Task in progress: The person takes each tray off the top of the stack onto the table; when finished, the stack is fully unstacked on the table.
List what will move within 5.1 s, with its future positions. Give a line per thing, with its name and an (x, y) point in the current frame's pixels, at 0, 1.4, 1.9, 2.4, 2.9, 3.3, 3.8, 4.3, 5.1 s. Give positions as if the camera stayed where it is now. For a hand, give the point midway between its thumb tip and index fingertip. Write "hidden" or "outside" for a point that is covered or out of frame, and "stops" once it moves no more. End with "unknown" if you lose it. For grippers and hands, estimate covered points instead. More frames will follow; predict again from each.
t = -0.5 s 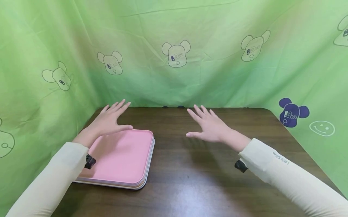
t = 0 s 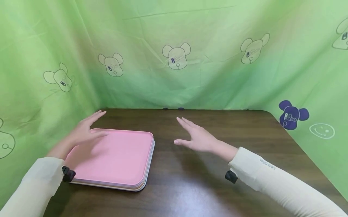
pink tray: (111, 156) (111, 156) (111, 156) (110, 156) (110, 156) (111, 155) (112, 152) (113, 150) (121, 143)
left hand: (116, 121) (83, 146) (85, 149) stops
right hand: (185, 129) (161, 148) (158, 150) (156, 152) (156, 153) (158, 150) (159, 147) (159, 144) (166, 135)

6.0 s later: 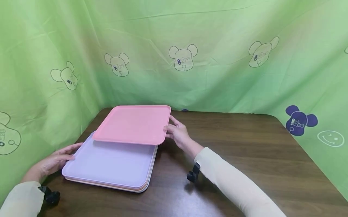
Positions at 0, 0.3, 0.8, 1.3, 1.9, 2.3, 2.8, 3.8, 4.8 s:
pink tray: (135, 124) (138, 120) (139, 117) (139, 117) (139, 119) (138, 120) stops
right hand: (176, 121) (176, 117) (175, 115) (174, 116) (173, 118) (172, 121) (171, 124) stops

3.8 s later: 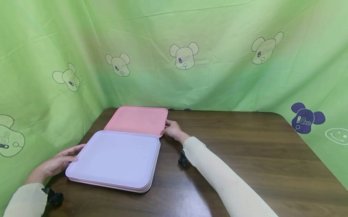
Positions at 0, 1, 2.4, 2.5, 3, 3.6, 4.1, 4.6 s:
right hand: (172, 126) (172, 125) (168, 139) (168, 142) (164, 154) (162, 158) (163, 157) (165, 150)

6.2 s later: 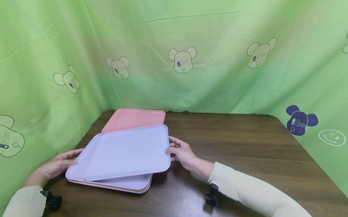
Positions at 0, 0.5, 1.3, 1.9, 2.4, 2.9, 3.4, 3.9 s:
lavender tray: (131, 153) (139, 144) (169, 124) (187, 121) (193, 124) stops
right hand: (176, 144) (184, 138) (213, 123) (228, 120) (233, 124) (235, 125) (232, 126) (231, 127)

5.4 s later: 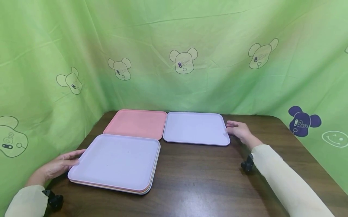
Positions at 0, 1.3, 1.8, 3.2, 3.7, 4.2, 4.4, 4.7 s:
lavender tray: (120, 161) (120, 161) (120, 161) (119, 160) (123, 158) (129, 157) (132, 157) (139, 157)
right hand: (235, 126) (183, 146) (165, 157) (162, 159) (167, 154) (174, 152) (177, 151) (183, 150)

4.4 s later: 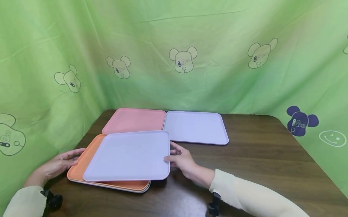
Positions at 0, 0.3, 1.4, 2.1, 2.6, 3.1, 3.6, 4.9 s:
lavender tray: (131, 156) (138, 156) (172, 154) (193, 163) (201, 168) (200, 169) (198, 171) (197, 171)
right hand: (176, 150) (182, 149) (219, 151) (242, 160) (251, 165) (249, 166) (246, 169) (246, 172)

